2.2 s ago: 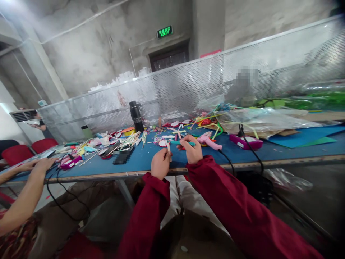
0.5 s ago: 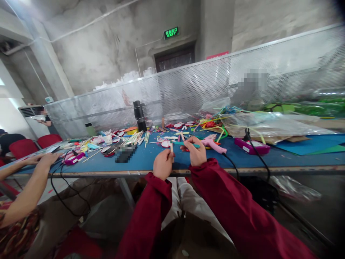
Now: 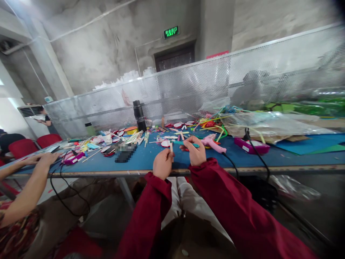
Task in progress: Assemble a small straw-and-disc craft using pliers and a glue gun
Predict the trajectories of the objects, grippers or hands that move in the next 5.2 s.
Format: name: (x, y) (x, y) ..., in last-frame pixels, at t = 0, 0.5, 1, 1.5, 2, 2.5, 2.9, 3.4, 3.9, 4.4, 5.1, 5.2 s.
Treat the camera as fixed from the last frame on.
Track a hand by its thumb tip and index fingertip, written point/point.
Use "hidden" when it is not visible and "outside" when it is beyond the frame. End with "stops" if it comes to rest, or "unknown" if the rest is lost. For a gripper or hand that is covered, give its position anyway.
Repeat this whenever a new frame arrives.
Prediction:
small wooden stick cross: (171, 147) (171, 148) (171, 147) (172, 148) (172, 148) (171, 148) (172, 148) (171, 147) (168, 147) (171, 142) (173, 138) (174, 137)
left hand: (172, 153)/(174, 157) (172, 153)/(174, 157) (172, 153)/(174, 157) (172, 153)/(174, 157) (172, 153)/(174, 157) (172, 153)/(174, 157) (172, 153)/(174, 157) (172, 153)/(174, 157) (169, 145)/(171, 151) (167, 145)/(164, 142) (125, 158)/(114, 154) (122, 158)/(110, 157)
right hand: (184, 141)/(186, 144) (184, 141)/(185, 144) (184, 141)/(185, 144) (184, 141)/(185, 144) (184, 140)/(185, 144) (184, 141)/(185, 144) (184, 141)/(185, 144) (186, 139)/(185, 141) (173, 147)/(179, 142) (173, 147)/(180, 142) (175, 145)/(181, 141) (175, 144)/(182, 141)

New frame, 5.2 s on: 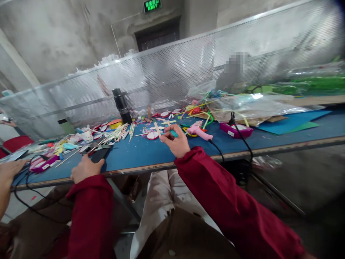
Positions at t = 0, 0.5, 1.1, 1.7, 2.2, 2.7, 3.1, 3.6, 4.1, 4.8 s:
small wooden stick cross: (157, 129) (155, 132) (154, 140) stops
teal pen-shaped tool: (173, 132) (170, 134) (166, 137) (171, 136) (169, 135) (168, 137) (171, 133) stops
left hand: (103, 158)/(87, 158) (155, 146)/(156, 143) (154, 140)/(154, 145) (159, 145)/(156, 148) stops
right hand: (159, 137)/(166, 133) (158, 138)/(164, 134) (155, 141)/(161, 135) (168, 133)/(168, 135) (166, 133)/(166, 136) (166, 133)/(167, 136) (167, 131)/(168, 134) stops

